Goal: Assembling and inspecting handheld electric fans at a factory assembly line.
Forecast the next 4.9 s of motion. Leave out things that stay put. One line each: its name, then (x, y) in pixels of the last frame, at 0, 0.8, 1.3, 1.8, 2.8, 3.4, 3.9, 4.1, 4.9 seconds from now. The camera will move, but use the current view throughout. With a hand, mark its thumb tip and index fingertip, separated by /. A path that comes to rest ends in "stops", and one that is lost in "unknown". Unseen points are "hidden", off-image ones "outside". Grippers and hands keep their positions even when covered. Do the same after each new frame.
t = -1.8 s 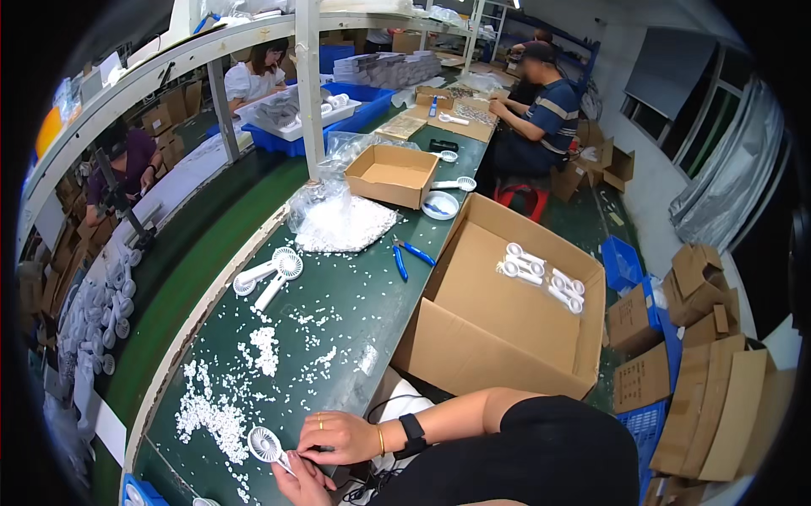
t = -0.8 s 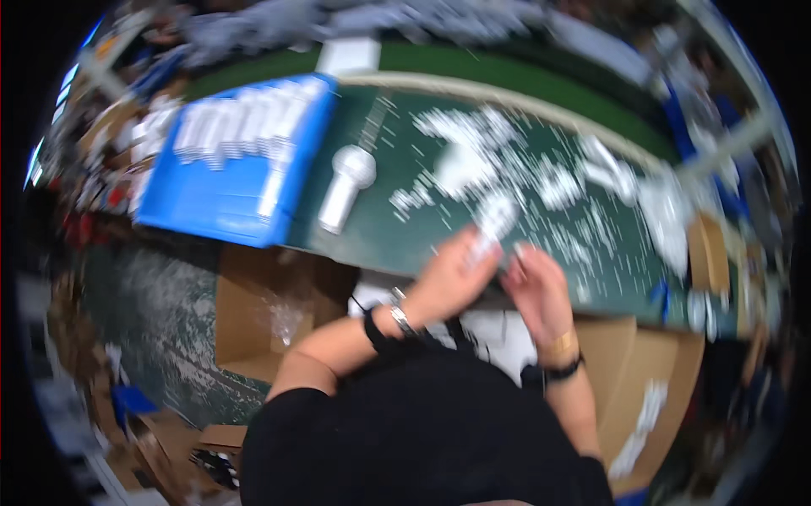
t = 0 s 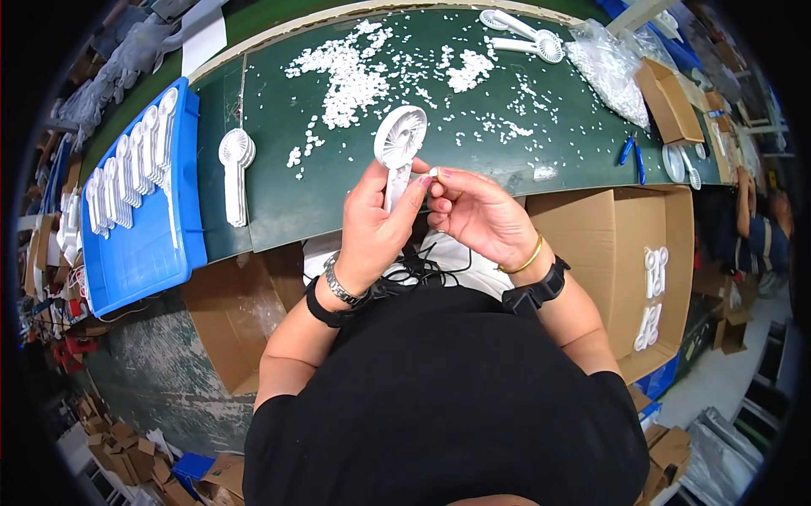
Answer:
white handheld fan casing: (399, 159) (340, 151) (327, 154) (340, 152) (371, 148) (372, 149) (396, 154) (389, 169) (389, 186)
small white plastic button: (433, 172) (425, 153) hidden hidden hidden hidden hidden hidden hidden
small white plastic button: hidden hidden hidden (370, 106) (406, 155) (404, 163) (402, 171) (401, 173) hidden
left hand: (420, 181)/(420, 169) (354, 153)/(366, 155) (339, 160)/(350, 158) unknown
right hand: (450, 171)/(424, 169) (435, 156)/(437, 153) (385, 111)/(386, 107) (376, 104)/(380, 102) (419, 149)/(400, 154) (409, 155)/(406, 160) (436, 171)/(434, 164) (414, 180)/(413, 172) (398, 185)/(409, 172)

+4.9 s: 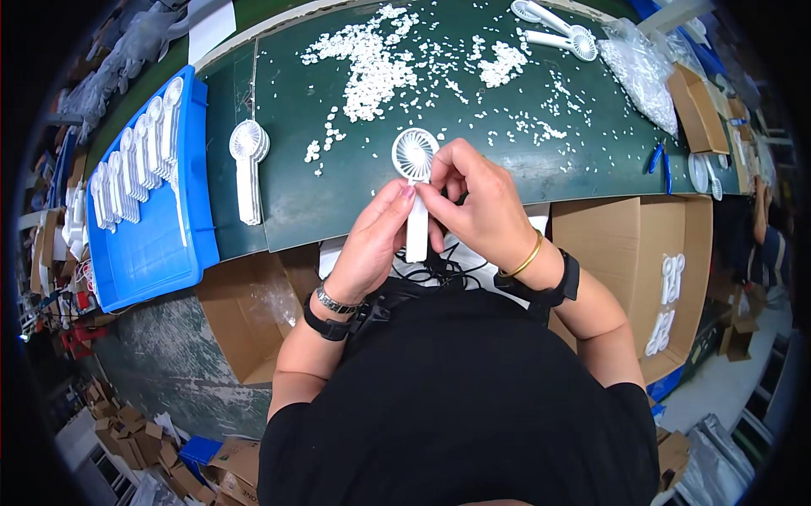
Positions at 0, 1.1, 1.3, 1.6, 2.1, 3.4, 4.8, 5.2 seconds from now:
white handheld fan casing: (417, 187) (385, 180) (392, 179) (394, 181) (400, 179) (395, 177) (254, 156) (241, 155)
left hand: (405, 188)/(434, 190) (369, 179)/(402, 177) (378, 184)/(410, 184) (377, 180)/(409, 179) (388, 182)/(416, 178) (381, 181)/(411, 185) (278, 179)/(254, 173) (250, 174)/(238, 179)
right hand: (427, 187)/(439, 174) (461, 137)/(455, 130) (467, 143)/(463, 139) (453, 144)/(455, 142) (459, 150)/(460, 146) (408, 184)/(408, 177) (460, 166)/(466, 123) (489, 167)/(491, 138)

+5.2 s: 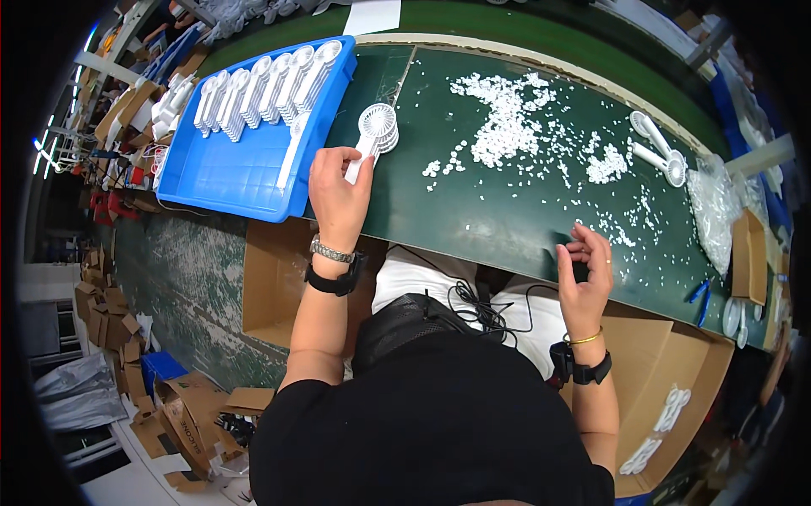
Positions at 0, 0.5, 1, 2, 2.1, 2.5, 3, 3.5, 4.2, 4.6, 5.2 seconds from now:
white handheld fan casing: (661, 163) (661, 163) (662, 163) (560, 241) (556, 241) (525, 252) (481, 205) (499, 218) (484, 194) (483, 192) (466, 192)
left hand: (370, 159)/(357, 158) (372, 166)/(357, 162) (433, 188)/(427, 180) (532, 249)/(561, 222) (524, 250)/(551, 222) (504, 257)/(514, 233) (493, 225)/(486, 208) (496, 238)/(492, 224) (482, 215)/(477, 212) (484, 204)/(478, 203) (470, 203)/(467, 204)
right hand: (566, 248)/(577, 225) (567, 249)/(578, 225) (666, 186)/(676, 181) (563, 243)/(588, 213) (554, 249)/(579, 220) (535, 269)/(558, 239) (687, 221)/(705, 216) (570, 257)/(571, 255) (592, 250)/(593, 247) (614, 259)/(614, 259) (614, 260)/(614, 258)

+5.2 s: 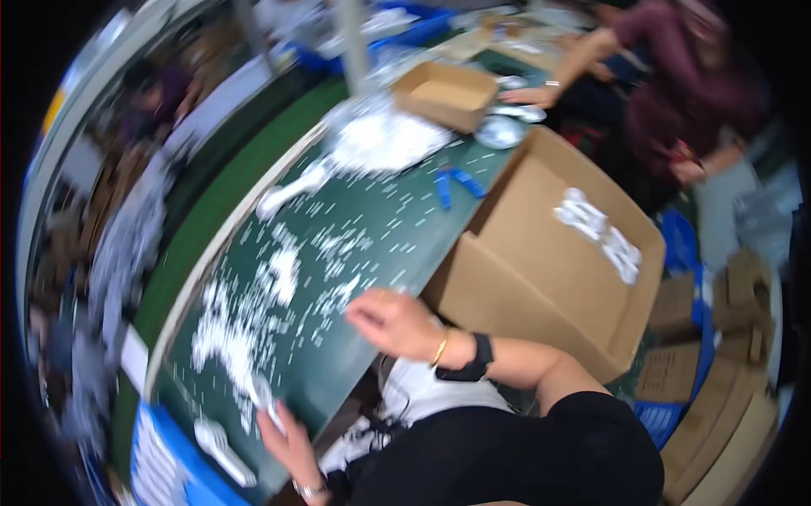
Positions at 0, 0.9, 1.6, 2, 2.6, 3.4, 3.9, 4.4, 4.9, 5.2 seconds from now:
white handheld fan casing: (270, 405) (274, 416) (269, 418) (264, 418) (281, 398) (286, 400) (285, 398) (290, 389) (299, 400) (297, 397)
small white plastic button: hidden hidden hidden hidden hidden hidden hidden (325, 373) (325, 393) (317, 394)
left hand: (278, 407)/(280, 407) (267, 422)/(280, 406) (267, 427)/(280, 413) (266, 422)/(274, 410) (295, 398)/(294, 391) (299, 400)/(299, 393) (298, 396)/(299, 392) (312, 400)/(309, 391) (319, 408)/(315, 399) (313, 404)/(308, 396)
right hand: (353, 316)/(354, 313) (286, 308)/(286, 304) (262, 328)/(264, 325) (263, 341)/(268, 336) (305, 395)/(314, 396) (311, 397)/(314, 401) (309, 395)/(312, 398) (332, 372)/(326, 375) (329, 385)/(324, 395) (320, 388)/(317, 395)

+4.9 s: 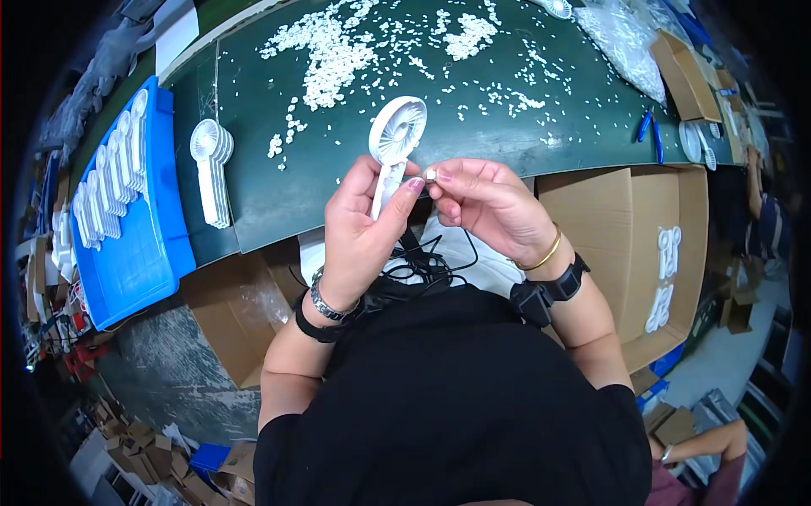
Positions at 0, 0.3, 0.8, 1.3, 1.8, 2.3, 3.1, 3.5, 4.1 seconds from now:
white handheld fan casing: (393, 158) (391, 153) (366, 144) (386, 157) (379, 162) (333, 158) (346, 163) (345, 161) (343, 157)
clear plastic bag of white parts: (625, 44) (625, 44) (625, 44) (625, 44) (625, 44) (625, 44) (625, 44) (617, 37) (608, 34)
small white plastic button: (431, 173) (416, 167) (391, 157) hidden hidden hidden hidden hidden hidden
left hand: (413, 184)/(413, 171) (406, 174)/(404, 162) (375, 152)/(393, 157) (371, 155)/(410, 164) (364, 161)/(403, 167) (316, 163)/(359, 159) (328, 164)/(367, 160) unknown
right hand: (448, 169)/(427, 175) (430, 163)/(412, 170) (408, 162)/(403, 148) (402, 161)/(400, 149) (386, 162)/(404, 151) (393, 72)/(397, 68) (531, 38)/(533, 34) (631, 43)/(647, 42) (611, 38)/(630, 39)

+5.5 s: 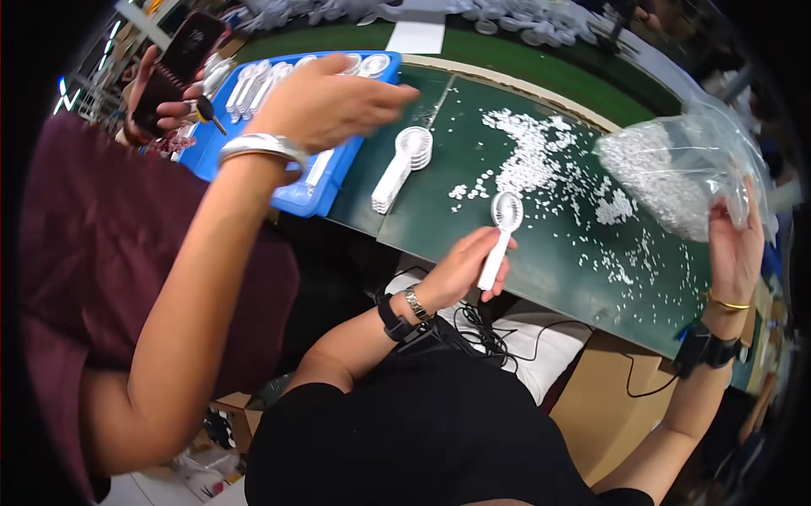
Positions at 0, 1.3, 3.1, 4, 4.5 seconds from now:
clear plastic bag of white parts: (678, 171) (717, 290) stops
right hand: (750, 191)/(741, 164) (734, 336)/(725, 331) (613, 396)/(636, 394) (603, 260)/(605, 256) (550, 194)/(554, 189)

